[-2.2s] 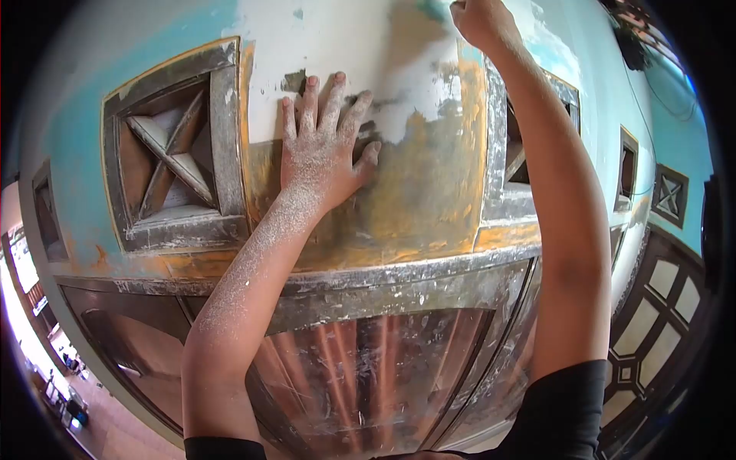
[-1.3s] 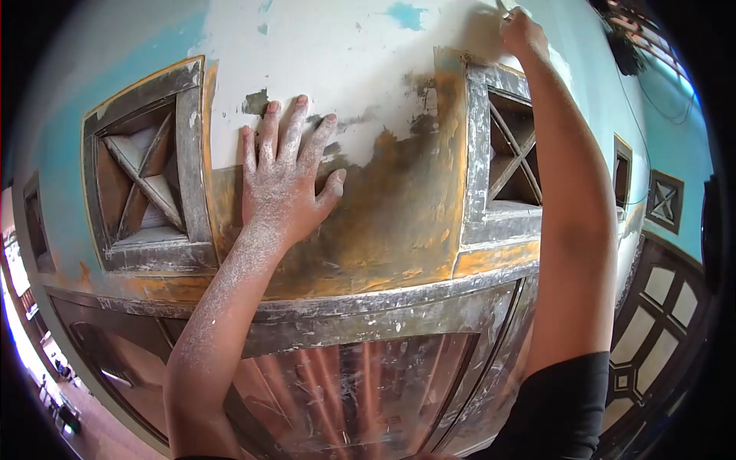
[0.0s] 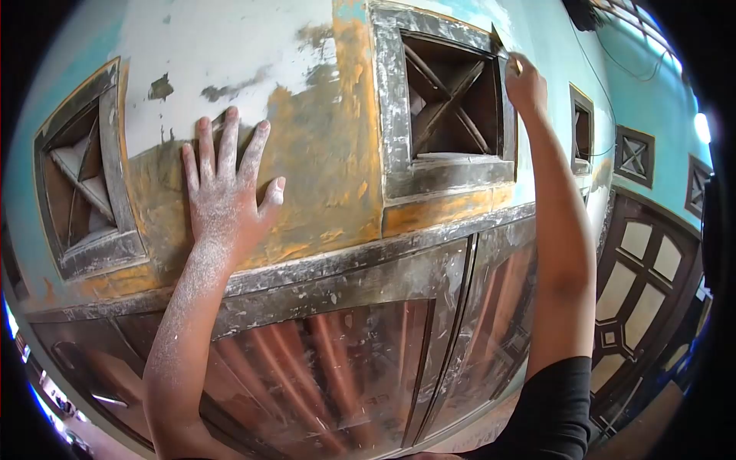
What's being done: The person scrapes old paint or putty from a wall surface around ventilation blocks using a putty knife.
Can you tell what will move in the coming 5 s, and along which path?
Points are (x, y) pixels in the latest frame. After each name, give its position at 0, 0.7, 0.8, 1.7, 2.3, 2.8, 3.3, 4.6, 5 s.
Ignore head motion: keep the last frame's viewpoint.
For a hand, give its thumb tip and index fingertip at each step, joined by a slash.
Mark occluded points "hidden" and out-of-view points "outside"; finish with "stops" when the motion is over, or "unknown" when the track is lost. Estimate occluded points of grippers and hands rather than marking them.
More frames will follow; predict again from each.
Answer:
putty knife with yellow handle: (505, 54) (512, 35) (511, 27) (277, 197) (149, 177) (150, 146) (142, 88) (173, 141) (151, 169)
left hand: (263, 179)/(260, 121) (365, 184)/(372, 126) (368, 184)/(376, 126) (294, 223)/(304, 201) (152, 202)/(132, 166) (149, 182)/(141, 144) (134, 111)/(139, 86) (155, 194)/(171, 142) (143, 231)/(148, 171)
right hand: (508, 60)/(509, 53) (514, 40)/(514, 34) (511, 34)/(512, 29) (302, 246)/(300, 213) (281, 121)/(283, 75) (283, 132)/(278, 89) (284, 134)/(279, 89) (299, 170)/(296, 122) (304, 186)/(302, 137)

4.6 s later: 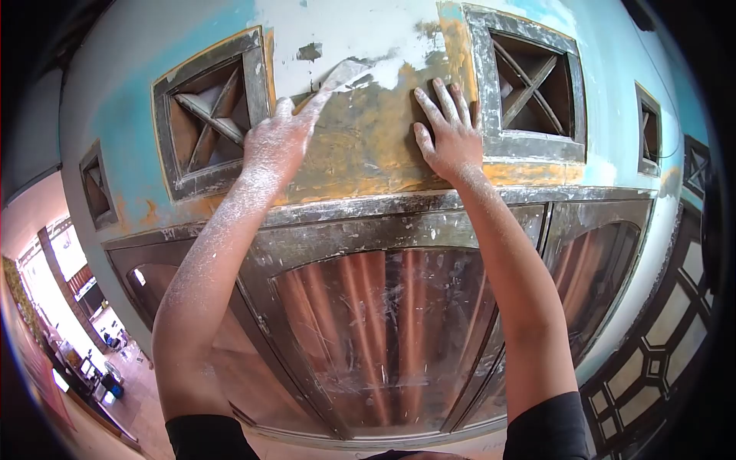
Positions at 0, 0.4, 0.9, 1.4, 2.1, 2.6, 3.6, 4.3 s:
putty knife with yellow handle: (328, 89) (304, 107) (299, 95) (317, 47) (307, 55) (317, 97) (284, 124) (292, 104)
left hand: (307, 124)/(326, 89) (287, 152)/(302, 108) (289, 131)/(294, 92) (332, 73)/(312, 56) (313, 81)/(301, 55) (318, 139)/(312, 97) (294, 164)/(286, 122) (300, 141)/(288, 103)
right hand: (419, 124)/(419, 89) (422, 136)/(423, 101) (420, 102)/(423, 69) (424, 105)/(425, 72) (426, 104)/(428, 72) unknown

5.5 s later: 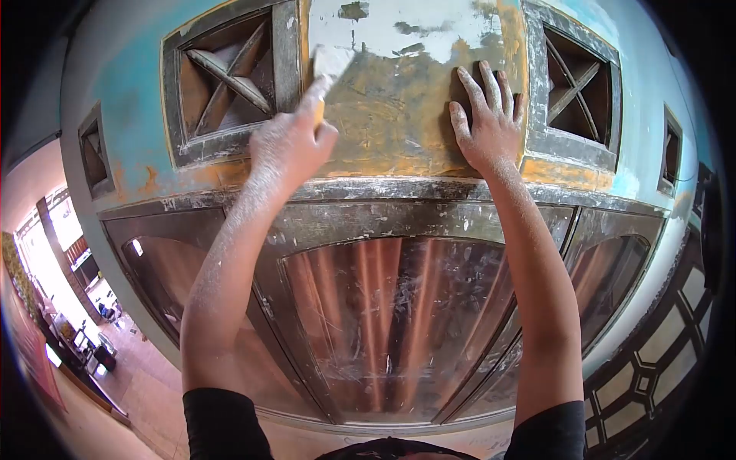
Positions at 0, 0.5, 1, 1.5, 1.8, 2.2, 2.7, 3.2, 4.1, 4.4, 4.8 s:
putty knife with yellow handle: (324, 80) (328, 110) (403, 105) (445, 89) (463, 99) (453, 89) (449, 74) (479, 88) (501, 57) (510, 54) (512, 51)
left hand: (324, 127)/(316, 77) (331, 162)/(321, 106) (402, 173)/(379, 116) (400, 141)/(399, 89) (362, 105)/(356, 58) unknown
right hand: (454, 103)/(462, 69) (462, 154)/(468, 119) (401, 127)/(407, 85) (450, 113)/(447, 79) (464, 119)/(461, 92) (455, 105)/(453, 81) (449, 93)/(449, 88) (479, 105)/(474, 83) (506, 71)/(495, 46) (515, 66)/(501, 42) (518, 64)/(503, 39)

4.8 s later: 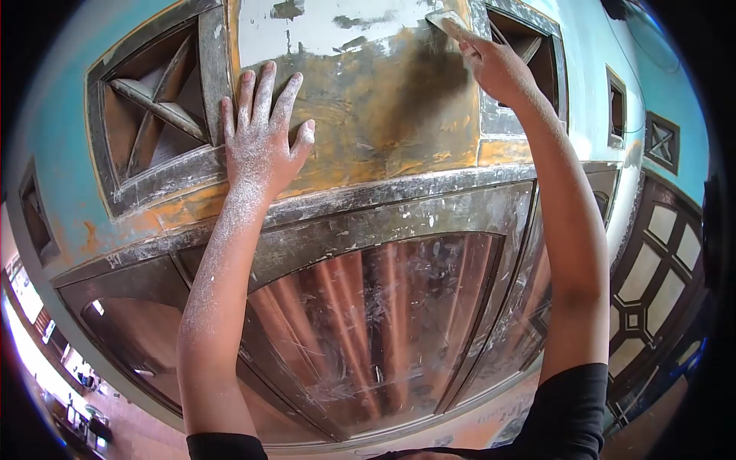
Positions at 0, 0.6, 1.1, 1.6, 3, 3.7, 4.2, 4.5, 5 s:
putty knife with yellow handle: (458, 36) (470, 70) (465, 21) (458, 16) (390, 191) (256, 133) (257, 83) (273, 85) (270, 61)
right hand: (465, 48)/(447, 24) (480, 84)/(466, 57) (476, 31)/(473, 17) (464, 25)/(454, 9) (400, 209)/(401, 168) (406, 103)/(404, 75) (413, 94)/(415, 59) (411, 103)/(415, 66) (417, 101)/(416, 65)

